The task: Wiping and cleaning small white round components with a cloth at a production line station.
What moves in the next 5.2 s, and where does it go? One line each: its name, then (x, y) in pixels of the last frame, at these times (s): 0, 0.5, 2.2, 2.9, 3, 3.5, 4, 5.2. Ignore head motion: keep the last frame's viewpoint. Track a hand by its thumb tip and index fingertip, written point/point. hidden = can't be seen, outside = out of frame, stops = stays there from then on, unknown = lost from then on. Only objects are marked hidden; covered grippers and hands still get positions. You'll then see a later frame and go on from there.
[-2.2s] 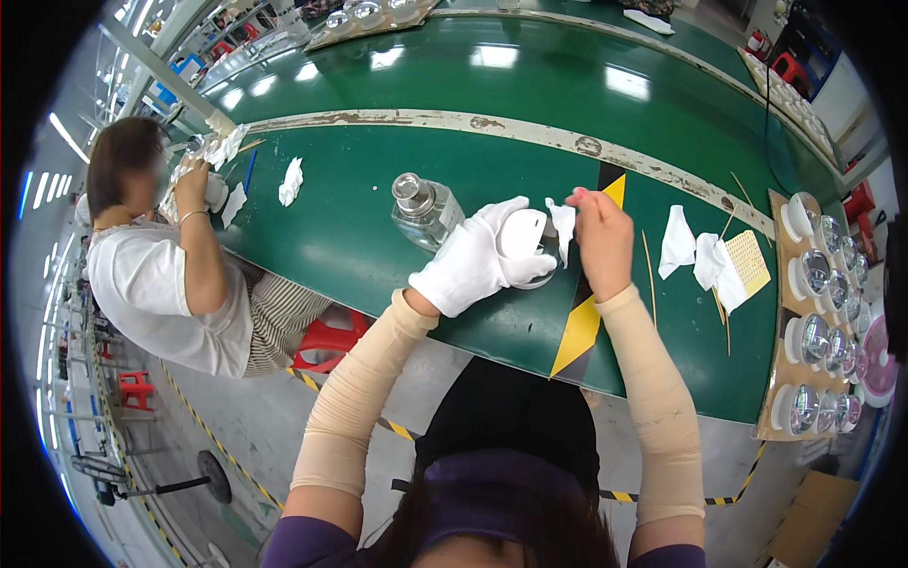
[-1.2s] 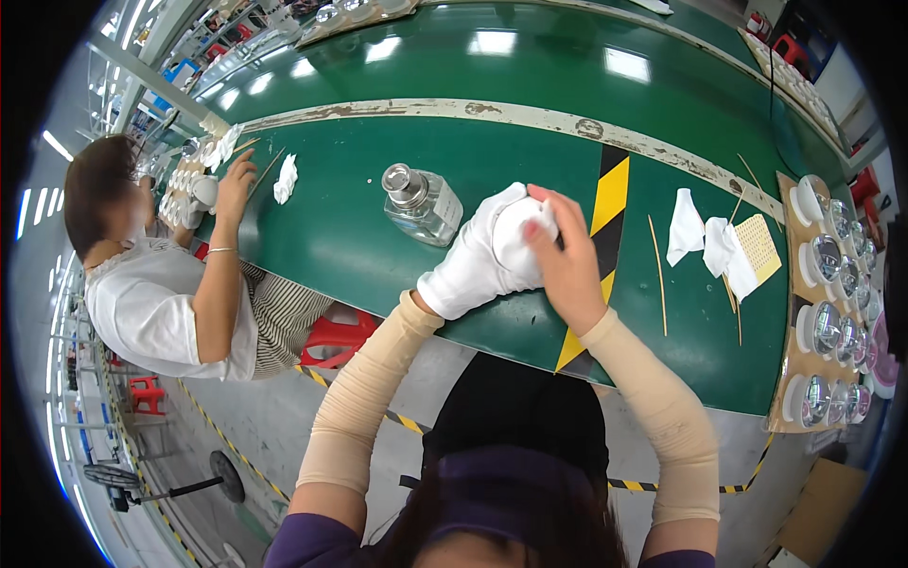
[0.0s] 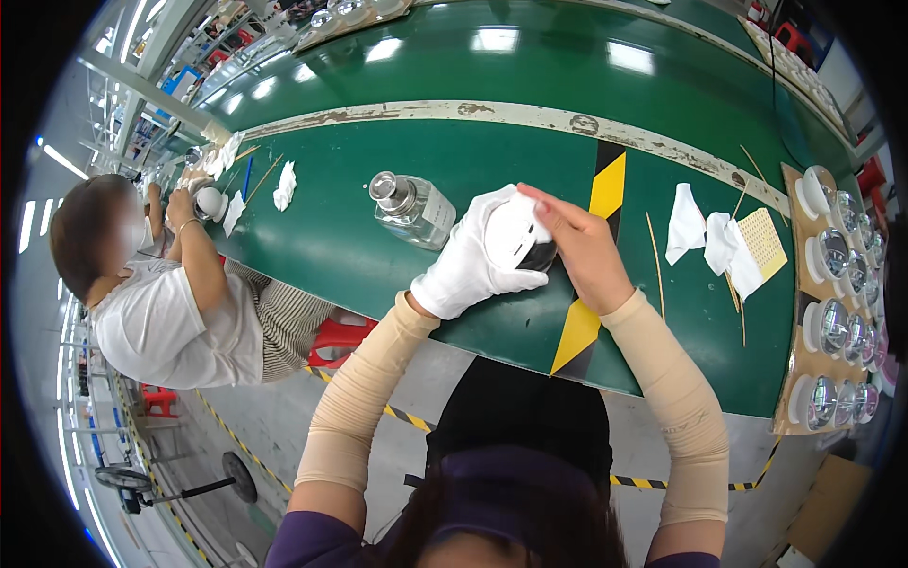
small white wiping cloth: (541, 216) (546, 279) (510, 273) (612, 246) (602, 245) (549, 235) (575, 306) (544, 214)
left hand: (539, 282)/(512, 188) (529, 283)/(499, 188) (520, 266)/(501, 188) (524, 297)/(491, 196) (536, 284)/(490, 181) (528, 284)/(513, 193) (519, 290)/(486, 197) (531, 264)/(507, 193)
right hand: (538, 207)/(519, 193) (558, 287)/(557, 264) (498, 268)/(554, 205) (612, 236)/(613, 229) (601, 242)/(602, 225) (546, 249)/(547, 222) (587, 314)/(585, 293) (513, 284)/(521, 228)

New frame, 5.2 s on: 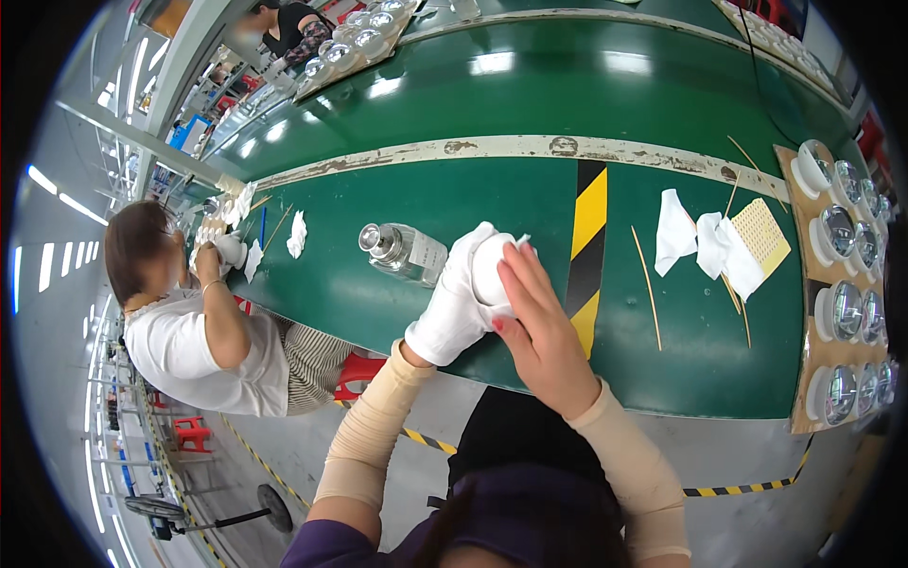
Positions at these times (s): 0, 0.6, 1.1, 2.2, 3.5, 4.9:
white and chrome round component: (495, 271) (500, 269) (507, 269) (502, 269) (504, 270) (534, 251)
small white wiping cloth: (521, 244) (537, 261) (537, 251) (543, 307) (575, 295) (382, 241)
left hand: (516, 293)/(491, 227) (523, 313)/(495, 235) (532, 306)/(495, 226) (516, 313)/(495, 238) (528, 318)/(494, 225) (534, 284)/(532, 234)
right hand: (498, 314)/(500, 261) (503, 334)/(516, 275) (508, 314)/(533, 254) (551, 309)/(546, 277) (570, 302)/(563, 273) (400, 258)/(381, 244)

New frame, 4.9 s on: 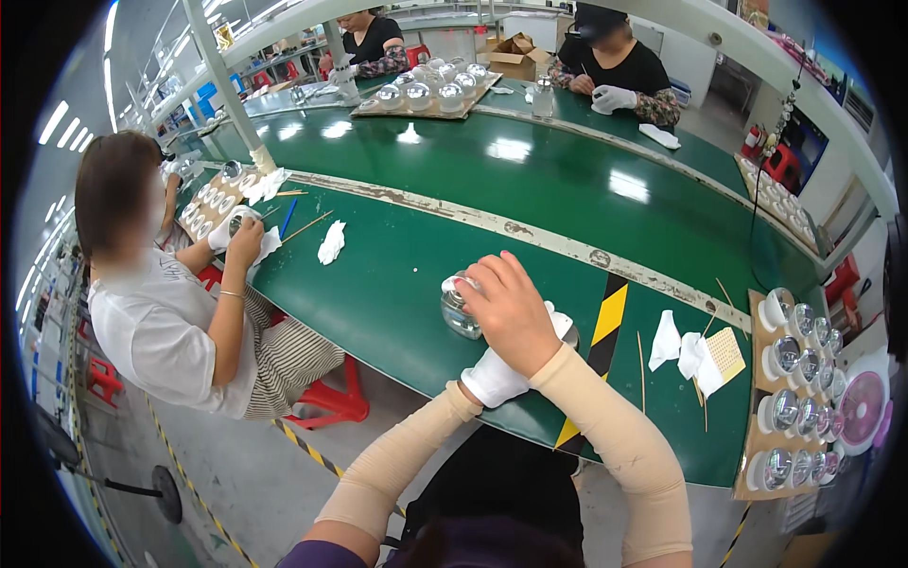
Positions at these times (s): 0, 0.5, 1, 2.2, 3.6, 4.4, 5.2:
white and chrome round component: (563, 332) (553, 338) (542, 344) (542, 347) (533, 336) (559, 336) (542, 339)
small white wiping cloth: (461, 285) (496, 277) (562, 321) (564, 323) (562, 326) (475, 276) (558, 357)
left hand: (557, 358)/(564, 319) (563, 367)/(560, 311) (556, 369)/(557, 314) (552, 370)/(544, 313) (541, 363)/(527, 304) (545, 346)/(545, 309) (553, 365)/(542, 311)
right hand: (469, 305)/(461, 288) (516, 296)/(516, 279) (538, 370)/(561, 328) (534, 362)/(568, 323) (534, 346)/(572, 310) (478, 289)/(485, 276) (551, 379)/(562, 356)

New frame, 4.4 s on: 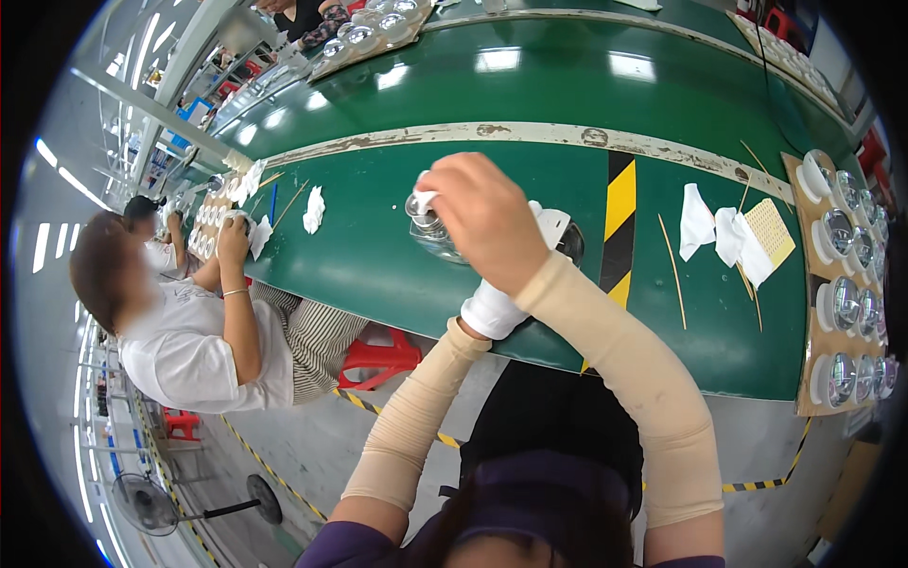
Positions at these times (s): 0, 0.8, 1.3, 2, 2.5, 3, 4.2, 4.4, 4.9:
white and chrome round component: (559, 237) (542, 245) (540, 246) (541, 251) (546, 246) (557, 241) (565, 232) (570, 229) (531, 241)
small white wiping cloth: (424, 197) (557, 265) (564, 231) (553, 225) (556, 214) (567, 215) hidden hidden hidden
left hand: (543, 253)/(536, 210) (562, 273)/(532, 212) (546, 250)/(541, 215) (558, 272)/(540, 220) (574, 279)/(538, 208) (580, 276)/(559, 212) (587, 263)/(564, 206) (587, 262)/(558, 204) (559, 262)/(554, 220)
right hand: (434, 210)/(435, 193) (556, 292)/(561, 263) (528, 288)/(546, 239) (552, 254)/(545, 237) (574, 211)/(553, 210) (576, 224)/(566, 206) (571, 200)/(560, 190) (582, 215)/(569, 197) (534, 241)/(530, 209)

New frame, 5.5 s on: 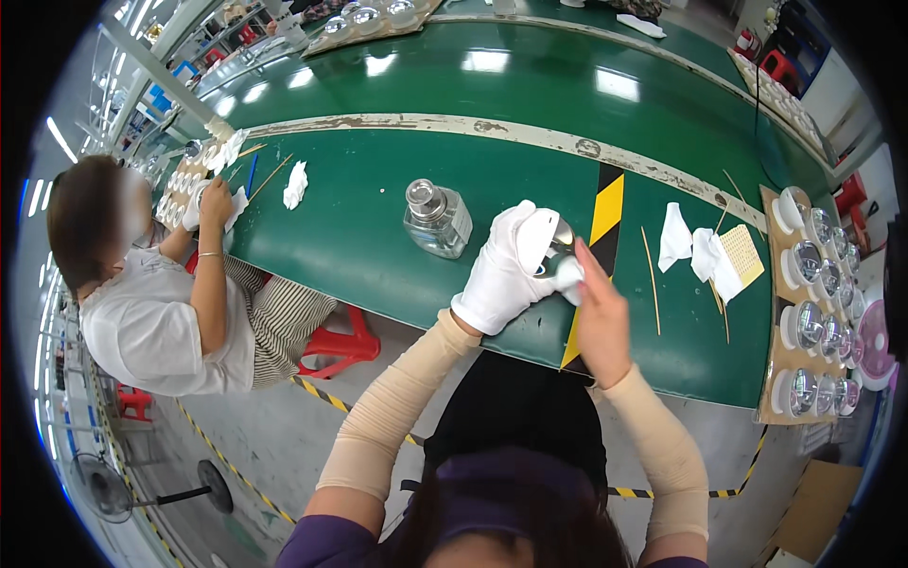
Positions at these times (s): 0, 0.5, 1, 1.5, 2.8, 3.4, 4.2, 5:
small white wiping cloth: (569, 278) (635, 224) (556, 262) (561, 204) (571, 209) (607, 314) hidden (572, 209)
left hand: (564, 281)/(539, 214) (558, 278)/(533, 196) (555, 284)/(533, 202) (549, 275)/(536, 198) (561, 282)/(537, 199) (552, 288)/(497, 193) (556, 287)/(527, 221) (562, 282)/(530, 211)
right hand: (586, 276)/(585, 241) (641, 228)/(637, 216) (557, 264)/(562, 252) (557, 202)/(560, 204) (571, 210)/(569, 214) (610, 301)/(613, 288) (526, 269)/(545, 222) (571, 221)/(563, 221)

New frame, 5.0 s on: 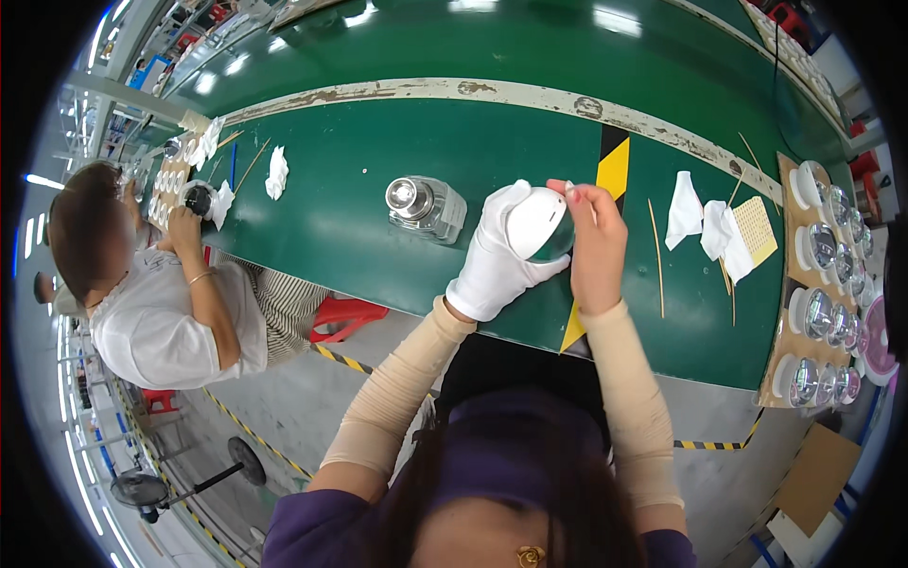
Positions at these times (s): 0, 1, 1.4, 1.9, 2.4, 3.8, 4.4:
white and chrome round component: (541, 227) (546, 229) (544, 224) (557, 227) (572, 232) (559, 219) (569, 222)
small white wiping cloth: (569, 187) (614, 247) (601, 237) (581, 258) (598, 259) (653, 230) (551, 259)
left hand: (561, 261)/(523, 188) (562, 275)/(500, 186) (560, 257)/(510, 182) (558, 258)/(506, 196) (568, 265)/(527, 196) (563, 272)/(521, 179) (578, 252)/(559, 179)
right hand: (569, 202)/(560, 201) (614, 233)/(599, 221) (590, 241)/(585, 211) (567, 279)/(586, 186) (577, 271)/(590, 194) (675, 227)/(669, 197) (553, 239)/(581, 215)

